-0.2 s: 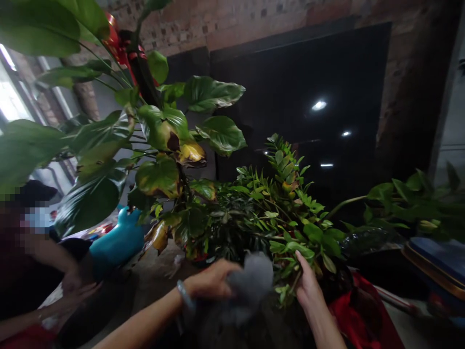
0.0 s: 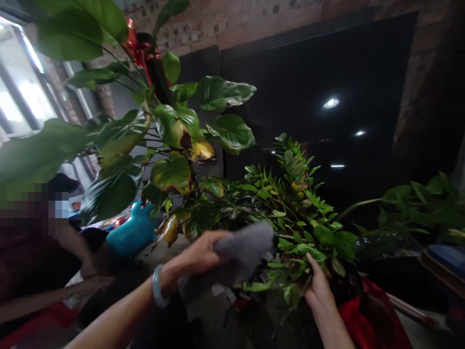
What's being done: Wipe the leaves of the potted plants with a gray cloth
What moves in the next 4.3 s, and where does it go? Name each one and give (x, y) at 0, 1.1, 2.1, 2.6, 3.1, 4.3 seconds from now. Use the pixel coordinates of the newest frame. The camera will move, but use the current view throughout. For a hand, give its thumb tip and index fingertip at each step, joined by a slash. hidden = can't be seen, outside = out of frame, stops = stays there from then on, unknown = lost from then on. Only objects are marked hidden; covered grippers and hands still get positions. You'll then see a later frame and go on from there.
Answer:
gray cloth: (238, 254) (242, 259) (217, 270) (204, 285) (193, 299) (246, 289)
left hand: (228, 240)/(233, 229) (227, 266)/(237, 254) (204, 271)/(211, 260) unknown

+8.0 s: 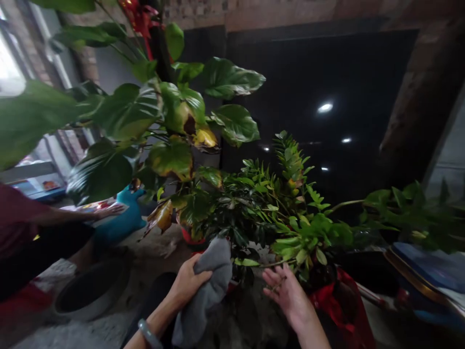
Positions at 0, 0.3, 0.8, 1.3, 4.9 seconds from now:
gray cloth: (207, 284) (224, 285) (240, 274) (245, 253) (282, 257)
left hand: (210, 272)/(211, 265) (217, 264)/(218, 260) (225, 287)/(228, 278) (219, 256)/(225, 246) (218, 236)/(219, 240)
right hand: (282, 264)/(271, 267) (233, 293)/(228, 281) (238, 297)/(251, 284) (246, 255)/(258, 246) (283, 247)/(289, 242)

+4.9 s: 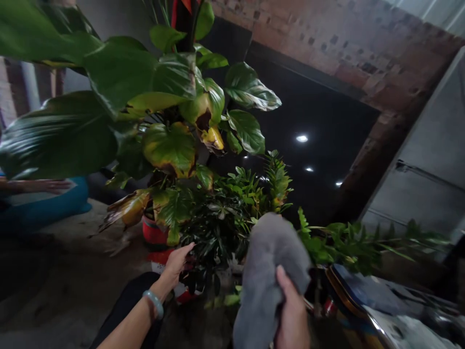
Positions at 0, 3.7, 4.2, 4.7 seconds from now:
gray cloth: (267, 276) hidden (245, 239) (263, 270)
left hand: (198, 244)/(195, 247) (160, 200)/(154, 207) unknown

